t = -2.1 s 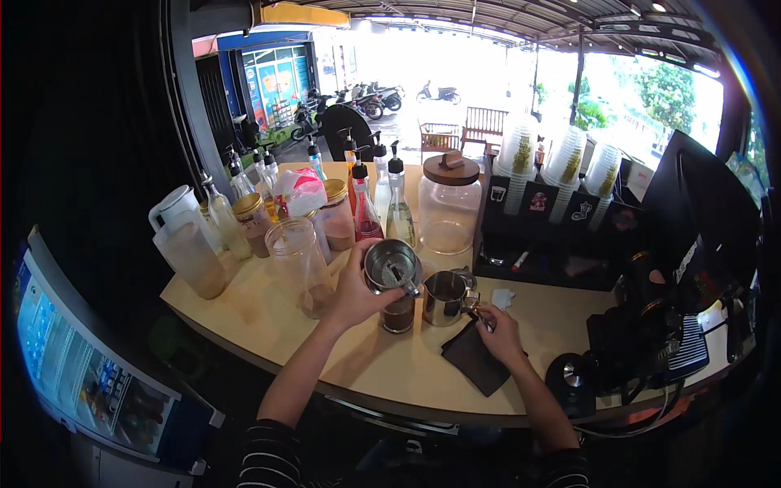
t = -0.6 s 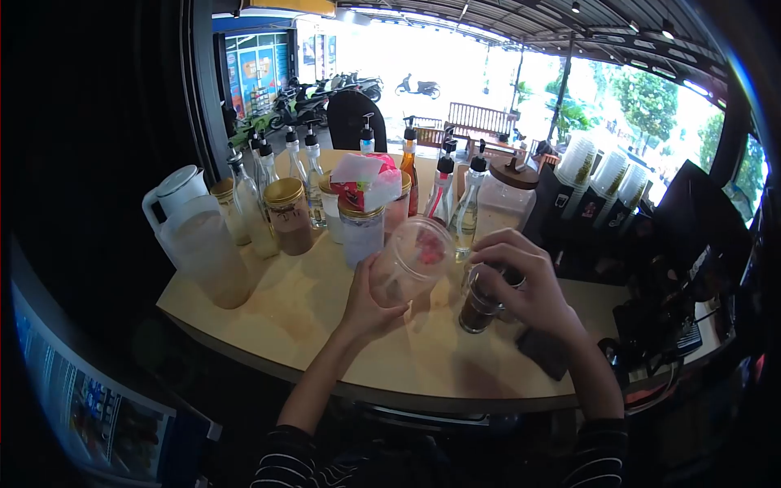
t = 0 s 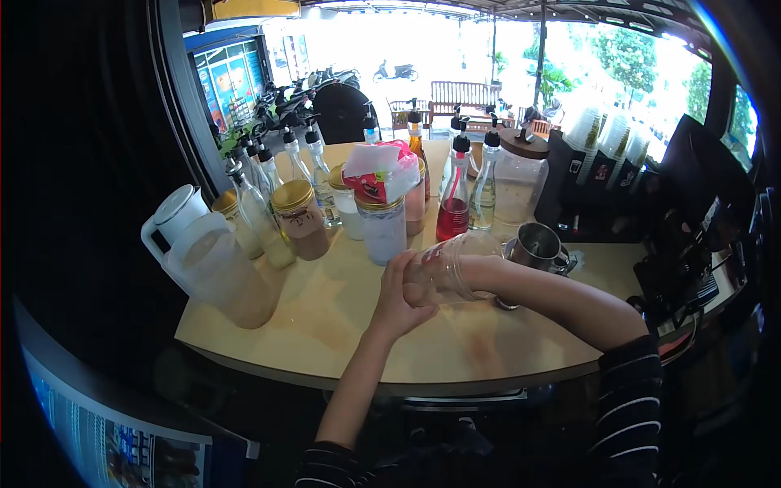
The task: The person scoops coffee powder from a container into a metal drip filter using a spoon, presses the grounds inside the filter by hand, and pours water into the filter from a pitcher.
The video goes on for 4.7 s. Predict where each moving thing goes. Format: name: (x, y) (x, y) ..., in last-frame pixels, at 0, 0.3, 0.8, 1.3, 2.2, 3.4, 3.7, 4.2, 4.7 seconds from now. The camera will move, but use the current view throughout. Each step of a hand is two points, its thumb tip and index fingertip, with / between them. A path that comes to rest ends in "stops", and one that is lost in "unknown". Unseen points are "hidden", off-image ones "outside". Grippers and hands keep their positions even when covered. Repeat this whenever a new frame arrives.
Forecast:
clear plastic powder jar: (449, 271) (453, 274) (452, 274) (452, 273) (445, 267) (416, 250) stops
white plastic scoop: hidden hidden hidden hidden hidden (517, 214) (564, 219) (563, 225) (557, 219)
right hand: (444, 288)/(428, 278) (452, 290)/(438, 281) (455, 292)/(442, 284) (466, 288)/(448, 281) (477, 279)/(472, 278) (548, 221)/(536, 217) (590, 229)/(579, 217) (586, 239)/(577, 223) (580, 241)/(571, 220)

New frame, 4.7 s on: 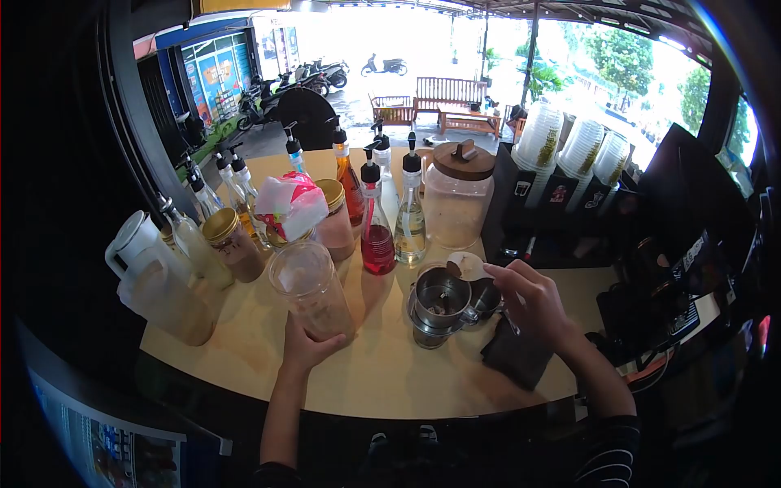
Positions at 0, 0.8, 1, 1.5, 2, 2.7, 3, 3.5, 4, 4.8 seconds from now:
white plastic scoop: (470, 266) (458, 288) (458, 285) (474, 272) (449, 266) hidden hidden hidden hidden hidden
small steel pitcher: (483, 300) (483, 300) (483, 300) (483, 300) (483, 300) (483, 300) (483, 300) (479, 299) (503, 288) (489, 262)
left hand: (347, 338)/(315, 294) (346, 338)/(313, 294) (347, 339)/(312, 294) (347, 340)/(313, 294) (345, 340)/(308, 295) (338, 338)/(297, 291) (311, 327)/(262, 304) (457, 326)/(427, 270) (460, 326)/(434, 277) (457, 325)/(433, 277)
right hand: (501, 291)/(487, 269) (492, 311)/(476, 291) (490, 311)/(476, 290) (503, 293)/(493, 274) (485, 282)/(470, 265) (336, 271)/(307, 260) (499, 267)/(498, 255) (505, 300)/(502, 302) (530, 277)/(532, 283) (504, 239)/(522, 237)

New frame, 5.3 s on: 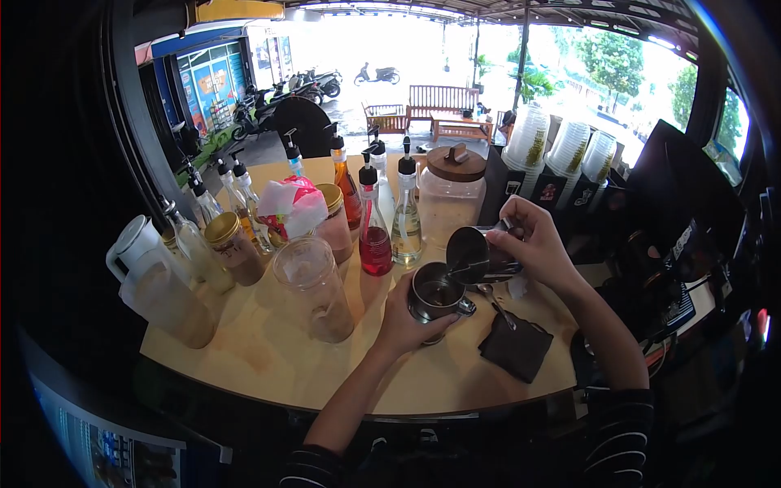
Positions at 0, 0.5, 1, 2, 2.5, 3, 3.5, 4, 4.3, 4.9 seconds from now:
small steel pitcher: (480, 255) (479, 255) (478, 254) (487, 248) (490, 243) (489, 282) (479, 286) (483, 300) stops
metal spoon: (498, 306) (498, 306) (498, 306) (498, 306) (498, 306) (496, 303) (495, 300) (494, 298) (501, 257) (448, 284)
right hand: (486, 234)/(505, 229) (483, 238)/(499, 227) (480, 239)/(498, 227) (487, 231)/(506, 220) (493, 221)/(511, 217) (509, 264)/(517, 269) (491, 285)/(492, 294) (502, 303)/(506, 302) (528, 265)/(524, 263) (464, 307)/(461, 290)

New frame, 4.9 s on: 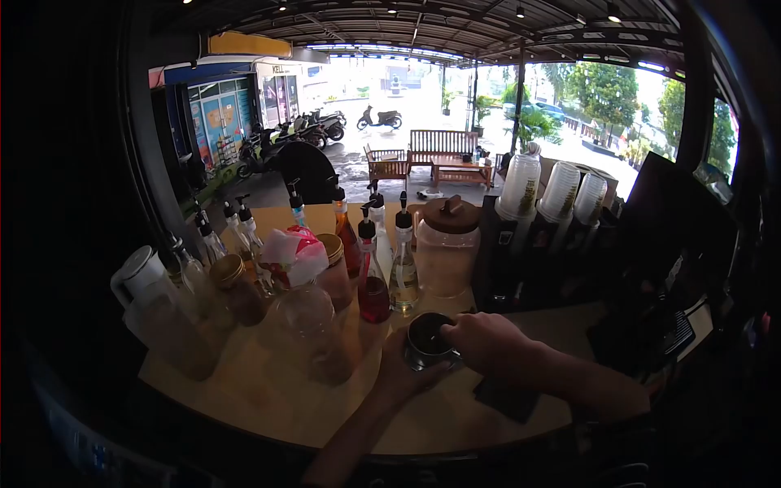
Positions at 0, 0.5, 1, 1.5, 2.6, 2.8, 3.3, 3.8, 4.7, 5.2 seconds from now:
left hand: (450, 363)/(429, 326) (449, 365)/(429, 328) (446, 364)/(426, 325) (449, 363)/(427, 323) (449, 365)/(421, 321) (447, 367)/(420, 321) (449, 356)/(416, 318) (449, 362)/(426, 312) (452, 346)/(404, 314) (457, 342)/(403, 310)
right hand: (456, 354)/(453, 338) (451, 348)/(452, 339) (451, 334)/(447, 331) (454, 333)/(445, 327) (461, 335)/(448, 340) (462, 330)/(451, 331) (459, 332)/(447, 336) (461, 334)/(448, 330) (461, 331)/(455, 323) (457, 336)/(452, 324)

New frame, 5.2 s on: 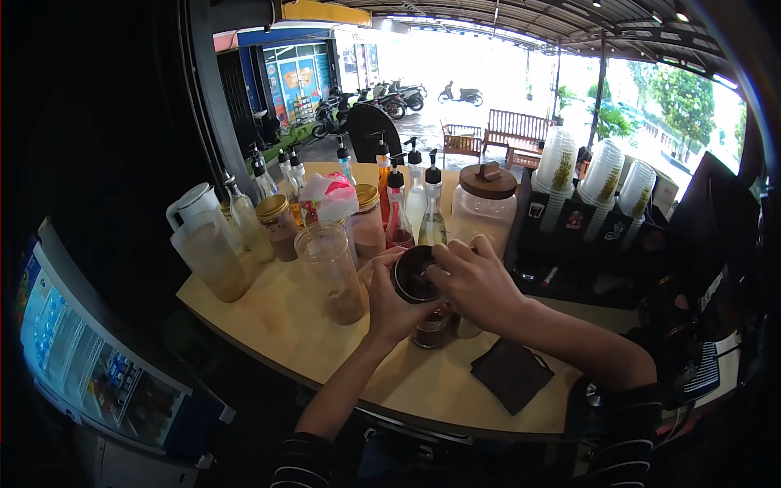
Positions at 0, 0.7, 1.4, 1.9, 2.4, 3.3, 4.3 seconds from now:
metal spoon: (423, 272) (428, 271) (426, 268) (432, 268) (437, 277) (430, 276) (440, 260)
left hand: (450, 297)/(402, 253) (441, 302)/(407, 253) (447, 293)/(404, 253) (453, 294)/(405, 254) (440, 304)/(409, 250) (423, 309)/(418, 248) (435, 303)/(408, 248)
right hand: (446, 288)/(442, 273) (448, 285)/(441, 272) (449, 286)/(442, 269) (453, 285)/(449, 268) (458, 299)/(455, 280) (449, 281)/(445, 275) (465, 257)/(457, 247)

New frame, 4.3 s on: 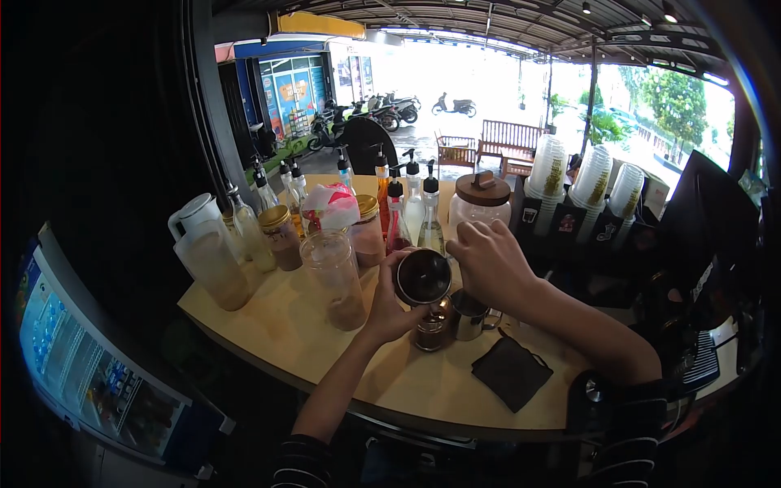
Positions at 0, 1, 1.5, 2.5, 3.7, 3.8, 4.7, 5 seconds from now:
metal drip filter: (421, 278) (434, 278) (436, 276) (420, 278) (434, 269) (436, 267) (431, 271) (430, 271)
metal spoon: (441, 262) (444, 270) (448, 273) (424, 279) (438, 267) (443, 262) (447, 266) (438, 272)
left hand: (436, 304)/(410, 252) (457, 303)/(423, 254) (454, 303)/(422, 253) (419, 310)/(427, 247) (444, 297)/(428, 243) (449, 293)/(426, 242) (452, 294)/(413, 249) (452, 295)/(414, 252)
right hand: (463, 259)/(456, 250) (462, 287)/(459, 269) (465, 286)/(461, 268) (447, 286)/(443, 280) (453, 286)/(451, 273) (457, 283)/(458, 267) (457, 294)/(455, 271) (453, 295)/(450, 275)

